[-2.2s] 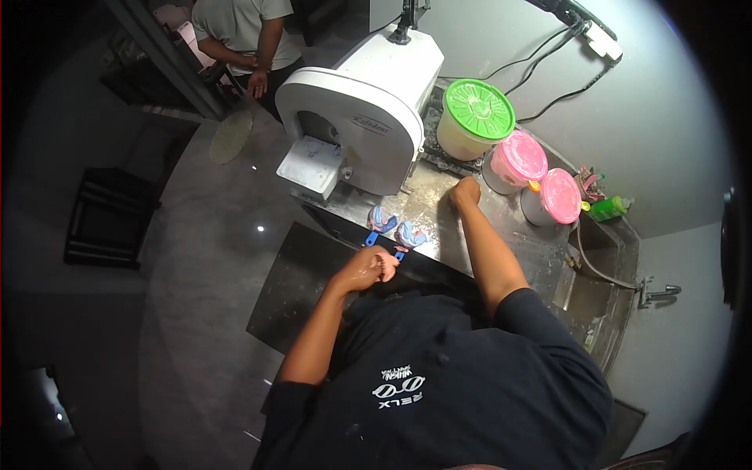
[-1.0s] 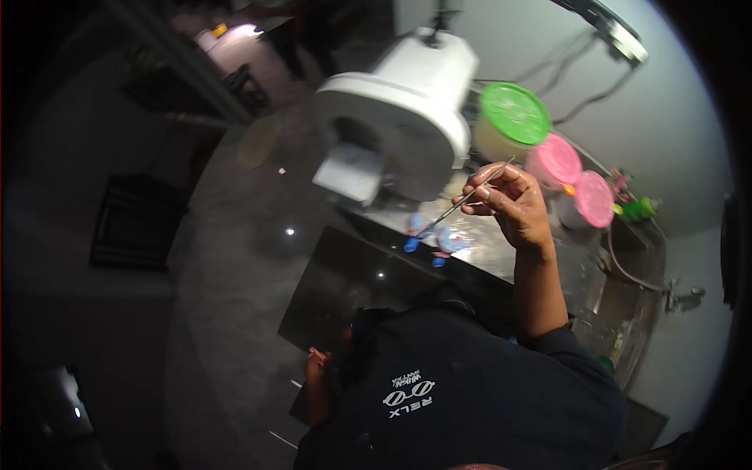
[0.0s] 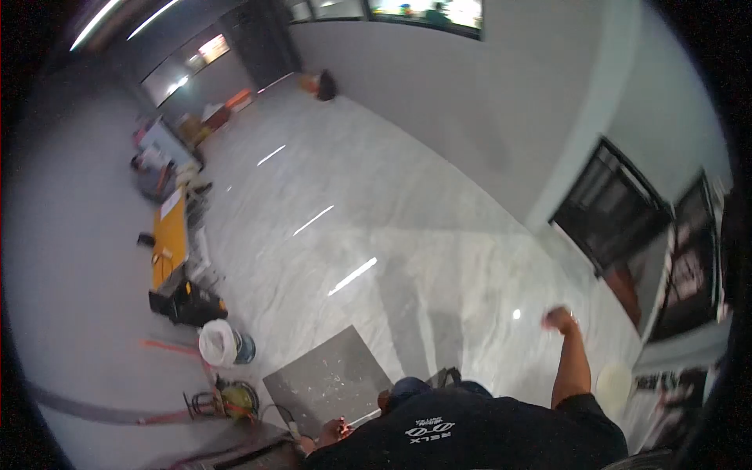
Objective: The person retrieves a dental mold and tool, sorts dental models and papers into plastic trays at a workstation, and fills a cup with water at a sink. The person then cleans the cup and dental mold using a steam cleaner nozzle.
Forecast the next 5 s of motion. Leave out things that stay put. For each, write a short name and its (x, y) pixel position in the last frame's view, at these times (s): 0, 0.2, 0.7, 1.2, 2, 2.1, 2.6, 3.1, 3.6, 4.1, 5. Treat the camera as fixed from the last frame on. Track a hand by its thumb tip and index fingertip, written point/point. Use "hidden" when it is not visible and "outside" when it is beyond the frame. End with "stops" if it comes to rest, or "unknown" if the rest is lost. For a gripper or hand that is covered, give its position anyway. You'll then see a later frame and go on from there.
pink dental arch model: (329, 325) (313, 279) (286, 179) (267, 130) (257, 85) (252, 84) (238, 81) (244, 72) (238, 73) (254, 52) (283, 41)
small pink dental model: hidden hidden (284, 181) (265, 131) (255, 85) (251, 84) (237, 82) (243, 72) (237, 74) (253, 52) hidden
thin metal carving tool: (485, 376) (440, 285) (372, 165) (296, 101) (298, 79) (288, 76) (265, 72) (279, 63) (260, 58) (279, 46) (295, 30)
dark gray door: hidden (283, 34) (283, 34) (283, 34) (283, 34) (283, 34) (283, 34) (283, 34) (283, 34) (283, 34) (308, 14)
left hand: (334, 413)/(338, 419) (332, 394)/(336, 398) (281, 176)/(287, 177) (264, 127)/(267, 128) (254, 84)/(258, 84) (249, 83)/(253, 83) (232, 82)/(238, 81) (239, 72)/(243, 70) (235, 73)/(237, 72) (252, 51)/(255, 50) (287, 39)/(288, 40)
right hand: (555, 324)/(554, 320) (511, 297)/(513, 293) (373, 151)/(371, 156) (301, 91)/(299, 94) (303, 73)/(302, 75) (293, 70)/(292, 72) (269, 68)/(268, 70) (280, 61)/(280, 62) (260, 57)/(261, 58) (280, 45)/(280, 44) (299, 27)/(299, 26)

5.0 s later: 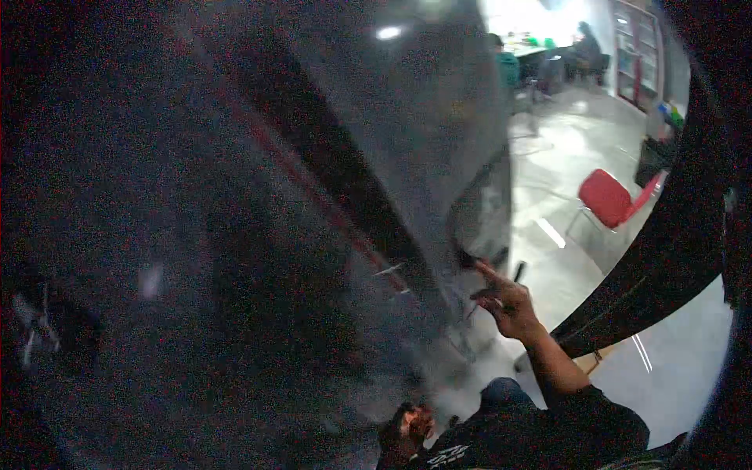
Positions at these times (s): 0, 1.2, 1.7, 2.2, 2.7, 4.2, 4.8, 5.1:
pink dental arch model: (418, 421) (360, 159) (353, 160) (351, 129) (317, 135) (284, 144) stops
small pink dental model: hidden (353, 144) (349, 147) (346, 122) (312, 131) (279, 144) (271, 143) (267, 142)
thin metal carving tool: (477, 304) hidden (398, 148) hidden hidden (288, 139) stops
dark gray door: (376, 176) (244, 253) hidden hidden hidden hidden hidden hidden
left hand: (411, 394)/(421, 390) (344, 163)/(357, 157) (342, 159)/(347, 160) (346, 128)/(348, 132) (306, 138)/(318, 137) (279, 145)/(285, 143) (281, 148)/(282, 150) (287, 148)/(287, 146)
right hand: (476, 264)/(473, 259) (357, 206)/(357, 212) (390, 151)/(390, 152) (352, 125)/(348, 127) (319, 131)/(318, 133) (285, 141)/(287, 143) stops

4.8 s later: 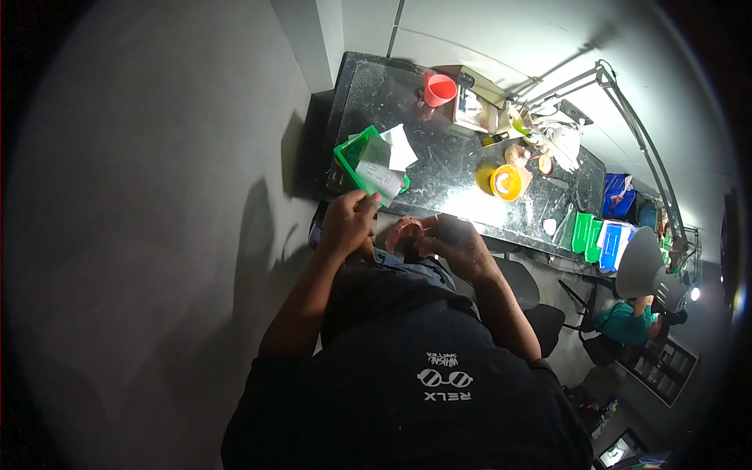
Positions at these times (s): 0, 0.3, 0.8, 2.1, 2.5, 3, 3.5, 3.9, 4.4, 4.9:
pink dental arch model: (407, 230) (435, 218) (472, 221) (444, 199) (437, 200) (444, 194) (455, 202) stops
small pink dental model: (359, 227) (339, 221) (297, 207) (295, 199) (302, 188) (337, 184) (369, 182) (392, 180) (392, 180) hidden
thin metal carving tool: (458, 222) (468, 223) (498, 251) (476, 226) (468, 221) (476, 220) (484, 231) stops
folded pink paper slip: (378, 172) (376, 158) (279, 146) (321, 147) (326, 133) (352, 124) (357, 133) (307, 108) (333, 125) (382, 167)
left hand: (377, 192)/(377, 207) (395, 188)/(398, 161) (284, 177)/(276, 145) (289, 168)/(284, 136) (299, 157)/(291, 125) (389, 148)/(374, 114) (376, 158)/(375, 123) (300, 151)/(277, 105) (282, 172)/(291, 121) (396, 182)/(400, 161)
right hand: (426, 239)/(421, 229) (452, 233)/(447, 220) (487, 237)/(483, 228) (463, 211)/(457, 202) (462, 201)/(451, 195) (470, 198)/(460, 192) (481, 208)/(470, 199) (480, 207)/(471, 198) (477, 207)/(467, 198) (480, 212)/(470, 204)

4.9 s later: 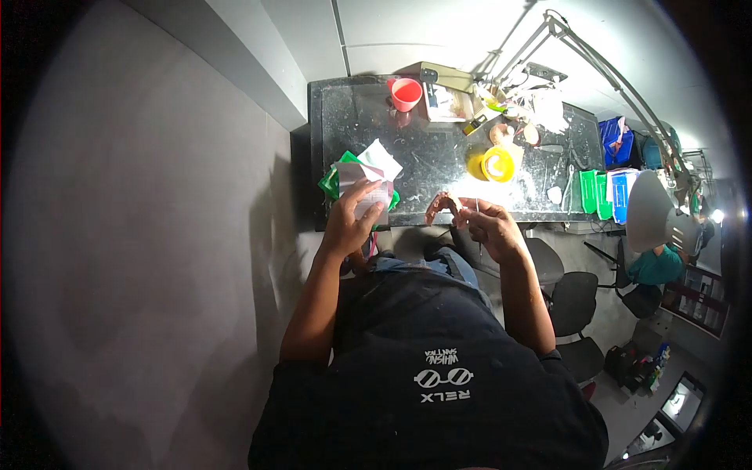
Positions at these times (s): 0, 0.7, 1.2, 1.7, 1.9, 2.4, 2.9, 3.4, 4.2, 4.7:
pink dental arch model: (443, 204) (448, 205) (427, 204) (364, 197) (364, 197) (364, 197) (364, 197) (364, 197) (364, 197) (454, 288)
thin metal carving tool: (479, 227) (483, 227) (456, 214) (420, 183) (424, 172) (444, 147) stops
folded pink paper slip: (363, 190) (364, 199) (335, 235) (332, 259) (331, 263) (337, 275) (349, 281) (355, 288) (339, 281) (352, 295)
green plastic tray: (353, 184) (353, 184) (326, 213) (319, 236) (323, 235) (328, 229) (326, 242) (326, 260) (314, 272) (338, 303)
yellow plastic tray: hidden hidden (361, 196) (361, 196) (361, 196) (361, 196) (361, 196) (361, 196) (360, 197) (392, 223)
white paper slip: (380, 161) (380, 161) (380, 161) (380, 161) (380, 161) (380, 161) (380, 161) (380, 161) (357, 177) (412, 209)
left hand: (378, 202)/(377, 181) (336, 185)/(338, 190) (305, 232)/(307, 231) (300, 257)/(301, 255) (297, 258)/(299, 257) (307, 268)/(310, 270) (310, 281)/(319, 281) (315, 293)/(322, 292) (308, 286)/(308, 280) (323, 295)/(324, 291)
right hand: (467, 208)/(456, 202) (473, 209)/(464, 203) (443, 207)/(437, 203) (412, 182)/(414, 180) (431, 177)/(429, 169) (444, 75)/(443, 60) (434, 84)/(434, 67) (432, 83)/(430, 61) (371, 189)/(384, 181) (426, 214)/(435, 214)

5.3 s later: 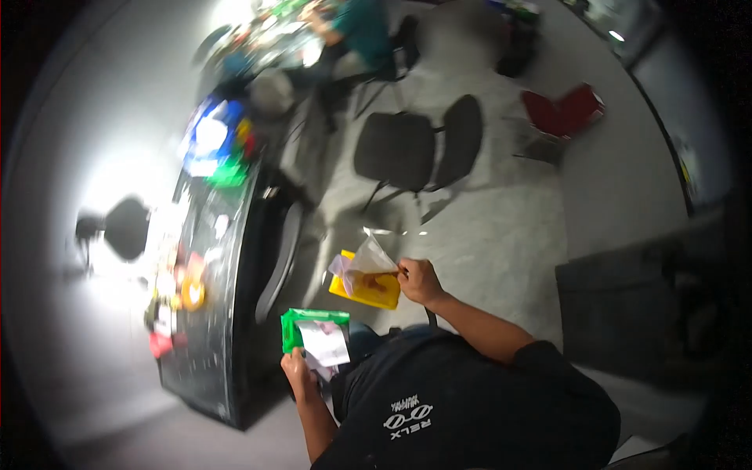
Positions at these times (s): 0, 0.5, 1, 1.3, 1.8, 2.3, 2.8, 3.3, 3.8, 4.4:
pink dental arch model: (374, 283) (539, 224) (575, 237) (579, 164) (554, 54) (538, 19) outside outside outside outside
folded pink paper slip: (324, 344) (459, 181) (542, 126) (538, 101) (503, 44) (494, 23) (478, 9) outside outside outside
green plastic tray: (313, 328) (459, 171) (542, 126) (536, 99) (500, 42) (492, 21) (475, 8) outside outside outside
yellow plastic tray: (365, 282) (538, 223) (574, 228) (577, 160) (553, 49) (536, 15) outside outside outside outside
white paper slip: (371, 256) (560, 220) (589, 231) (588, 158) (561, 51) (543, 18) outside outside outside outside
left hand: (299, 346)/(302, 349) (440, 162)/(439, 167) (529, 117)/(526, 121) (524, 94)/(523, 98) (492, 37)/(491, 39) (485, 16)/(484, 17) (470, 2)/(468, 5) outside outside outside
right hand: (401, 270)/(403, 269) (556, 236)/(559, 245) (584, 240)/(586, 245) (590, 167)/(593, 169) (562, 57)/(565, 60) (545, 21)/(546, 22) outside/(521, 0) outside outside outside

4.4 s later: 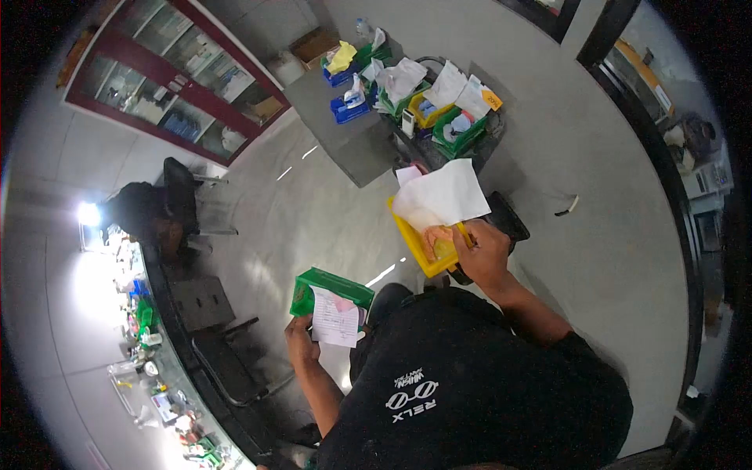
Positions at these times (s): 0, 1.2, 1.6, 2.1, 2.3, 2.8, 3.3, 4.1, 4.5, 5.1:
pink dental arch model: (438, 239) (450, 113) (451, 114) (454, 114) hidden hidden hidden hidden hidden hidden
folded pink paper slip: (335, 317) (435, 101) (432, 90) (429, 78) (429, 78) hidden hidden hidden hidden hidden
green plastic tray: (330, 296) (440, 103) (438, 94) (436, 80) (436, 80) hidden hidden hidden hidden hidden
yellow plastic tray: (430, 233) (454, 102) (455, 104) (452, 113) (452, 113) (452, 113) hidden hidden hidden hidden
white paper slip: (444, 195) (478, 121) (480, 124) (479, 122) (479, 122) hidden hidden hidden hidden hidden
left hand: (307, 312)/(311, 306) (444, 94)/(449, 91) (444, 83)/(444, 83) (439, 75)/(434, 61) (467, 102)/(471, 94) (404, 257)/(396, 255) (553, 450)/(528, 465) outside outside outside
right hand: (458, 226)/(465, 229) (458, 128)/(461, 135) (447, 132)/(458, 142) (434, 273)/(440, 284) (398, 328)/(396, 338) (378, 390)/(376, 385) outside outside outside outside

